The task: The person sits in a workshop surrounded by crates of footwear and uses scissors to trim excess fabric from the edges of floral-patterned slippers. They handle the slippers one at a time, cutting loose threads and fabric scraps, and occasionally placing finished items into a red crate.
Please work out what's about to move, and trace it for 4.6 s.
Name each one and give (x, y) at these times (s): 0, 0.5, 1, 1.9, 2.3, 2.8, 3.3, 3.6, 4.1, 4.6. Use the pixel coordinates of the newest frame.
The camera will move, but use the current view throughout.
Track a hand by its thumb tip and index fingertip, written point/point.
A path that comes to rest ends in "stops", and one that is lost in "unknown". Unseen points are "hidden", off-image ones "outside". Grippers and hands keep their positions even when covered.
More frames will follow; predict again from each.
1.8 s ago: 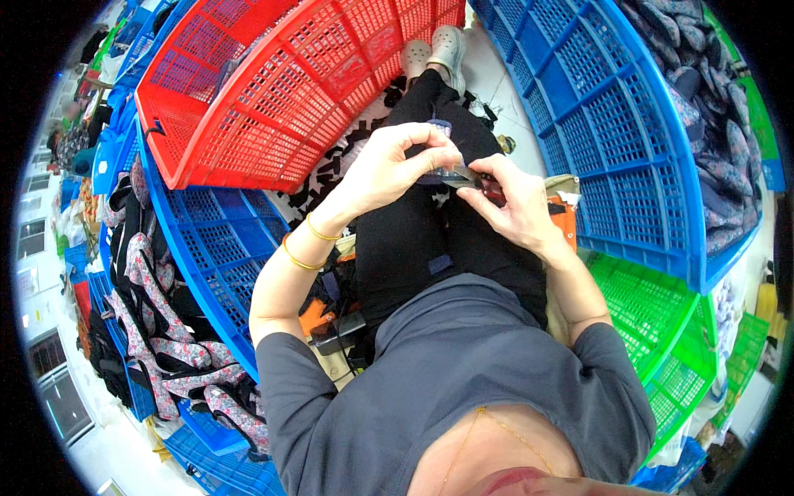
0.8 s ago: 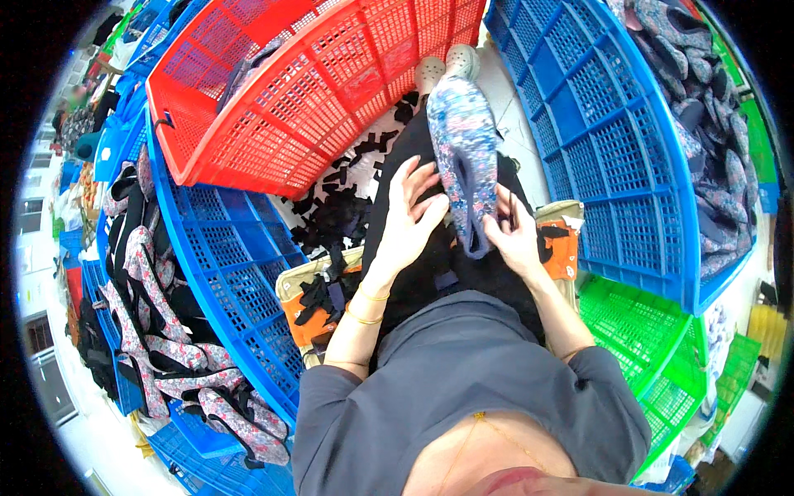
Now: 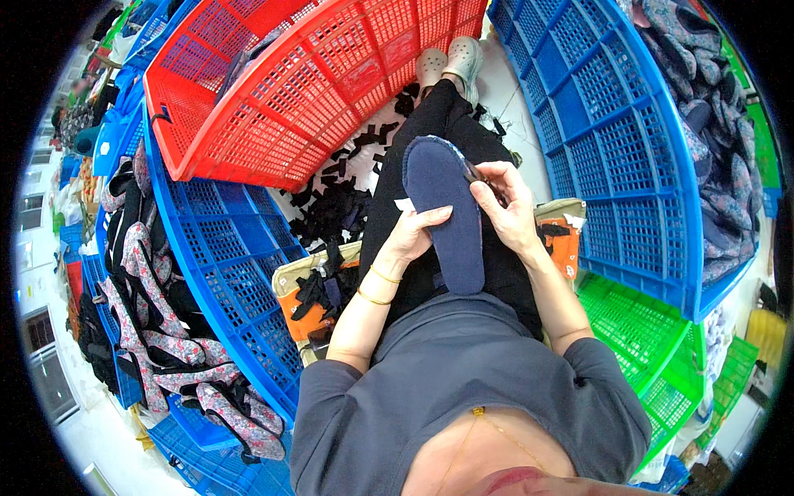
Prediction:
small dark thread snips: (484, 181) (518, 162) (519, 167) (520, 175) (516, 169) (508, 152) (478, 152) stops
floral slipper with navy sole: (444, 211) (435, 173) (260, 12) hidden hidden hidden hidden hidden hidden hidden
floral slipper with navy sole: hidden hidden hidden (469, 170) (459, 193) (445, 189) (439, 177) (441, 179) (445, 185) (445, 192)
left hand: (445, 209)/(454, 193) (426, 151)/(428, 131) (385, 90)/(388, 73) (486, 169)/(486, 145) (479, 202)/(488, 179) (462, 169)/(454, 164) (437, 131)/(443, 134) (441, 132)/(449, 134) (444, 139)/(457, 140) (448, 142)/(459, 146)
right hand: (472, 189)/(476, 171) (507, 169)/(513, 150) (699, 138)/(713, 154) (503, 168)/(502, 154) (489, 175)/(483, 170) (486, 149)/(483, 134) (466, 164)/(472, 143) (459, 161)/(465, 143) (459, 163)/(459, 148) (458, 169)/(458, 157)

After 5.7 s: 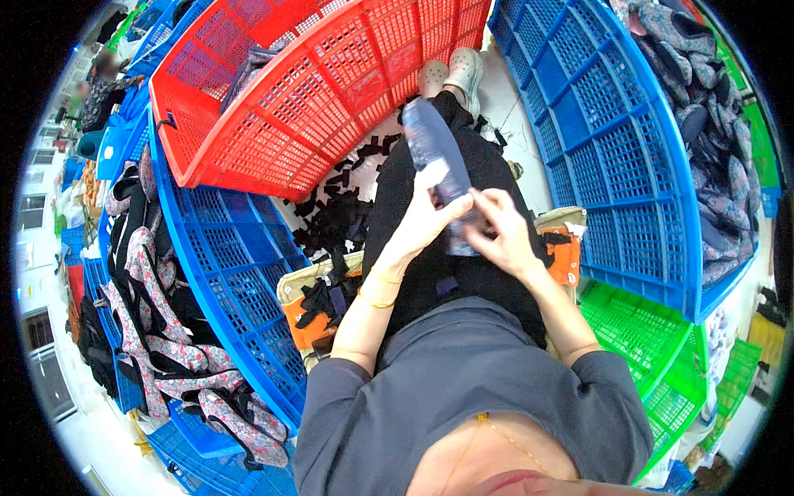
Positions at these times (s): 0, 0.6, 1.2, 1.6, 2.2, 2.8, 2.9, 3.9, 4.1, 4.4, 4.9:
small dark thread snips: (481, 223) (514, 187) (517, 175) (497, 194) (500, 185) hidden hidden hidden (533, 195) (512, 163) (511, 149)
floral slipper with navy sole: (440, 171) (452, 219) (451, 225) (457, 223) (457, 198) (303, 43) (276, 11) hidden hidden hidden hidden
floral slipper with navy sole: hidden hidden hidden hidden hidden hidden hidden (463, 149) (441, 160) (469, 190) (461, 200)
left hand: (463, 198)/(451, 169) (460, 220)/(455, 198) (457, 215)/(463, 203) (462, 220)/(465, 205) (464, 207)/(447, 179) (312, 58)/(308, 45) (277, 50)/(283, 41) (452, 115)/(439, 92) (450, 162)/(427, 122) (461, 205)/(460, 172) (472, 183)/(472, 166)
right hand: (472, 225)/(473, 192) (480, 190)/(486, 172) (518, 181)/(508, 174) (490, 194)/(491, 187) (492, 188)/(496, 178) (593, 128)/(584, 126) (612, 113)/(607, 111) (505, 227)/(511, 215) (510, 193)/(502, 186) (494, 162)/(480, 168) (481, 158)/(482, 158)

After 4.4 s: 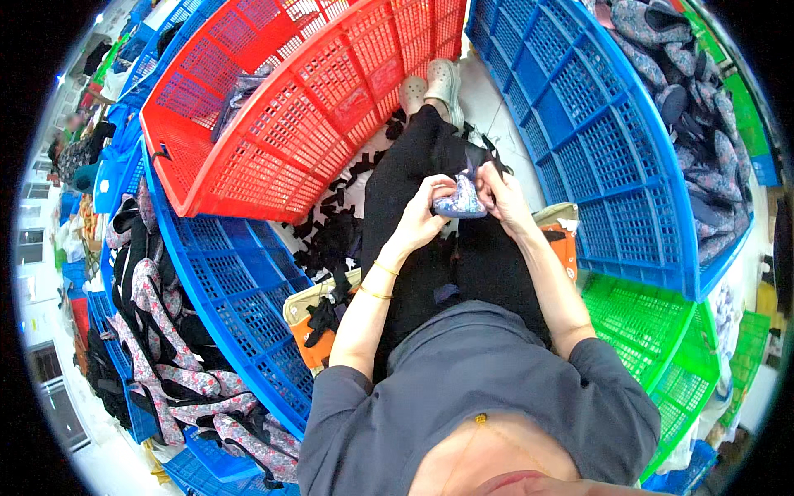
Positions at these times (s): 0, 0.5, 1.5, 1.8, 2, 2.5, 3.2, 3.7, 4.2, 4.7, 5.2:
small dark thread snips: (499, 167) (495, 155) (476, 168) (479, 189) (480, 202) (494, 190) (515, 172) (488, 217) (510, 178) (534, 131) (557, 81)
floral slipper with navy sole: (460, 198) (453, 209) (444, 202) (445, 201) (452, 219) (461, 169) (433, 210) (412, 169) (217, 46) hidden hidden
floral slipper with navy sole: hidden hidden hidden hidden hidden hidden hidden hidden hidden (631, 22) (496, 52)
left hand: (454, 214)/(450, 182) (462, 191)/(461, 175) (444, 160)/(454, 152) (411, 154)/(405, 142) (459, 205)/(450, 196) (485, 263)/(488, 250) (439, 208)/(450, 190) (406, 162)/(409, 147) (214, 51)/(204, 60) (376, 164)/(356, 145) (415, 113)/(424, 98)
right hand: (480, 169)/(468, 176) (467, 166)/(468, 166) (459, 177)/(458, 162) (483, 183)/(475, 195) (473, 211)/(463, 222) (497, 203)/(468, 203) (495, 174)/(478, 177) (457, 233)/(469, 208) (591, 87)/(597, 79) (638, 13)/(643, 13) (516, 86)/(520, 76)

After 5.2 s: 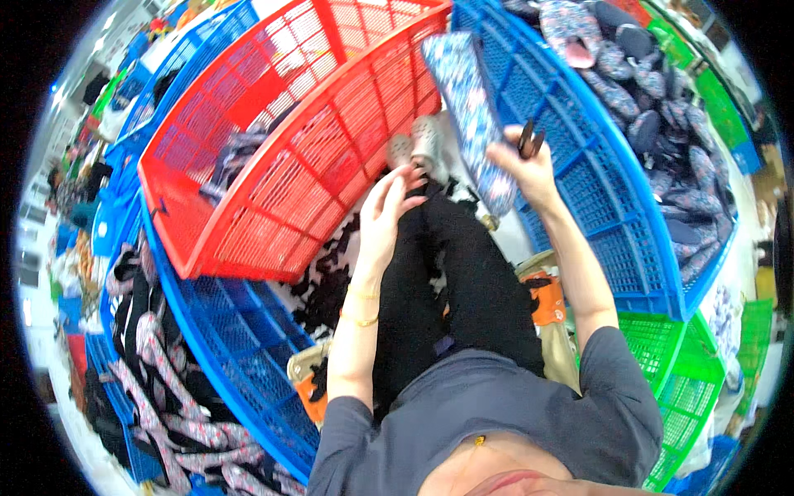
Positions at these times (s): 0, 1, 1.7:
small dark thread snips: (530, 140) (488, 218) (465, 238)
floral slipper with navy sole: (471, 118) (410, 242) (437, 272)
left hand: (401, 185)/(408, 167) (432, 249)/(406, 235) (446, 275)/(419, 259)
right hand: (492, 151)/(495, 139) (469, 221)/(456, 219) (447, 261)/(438, 253)

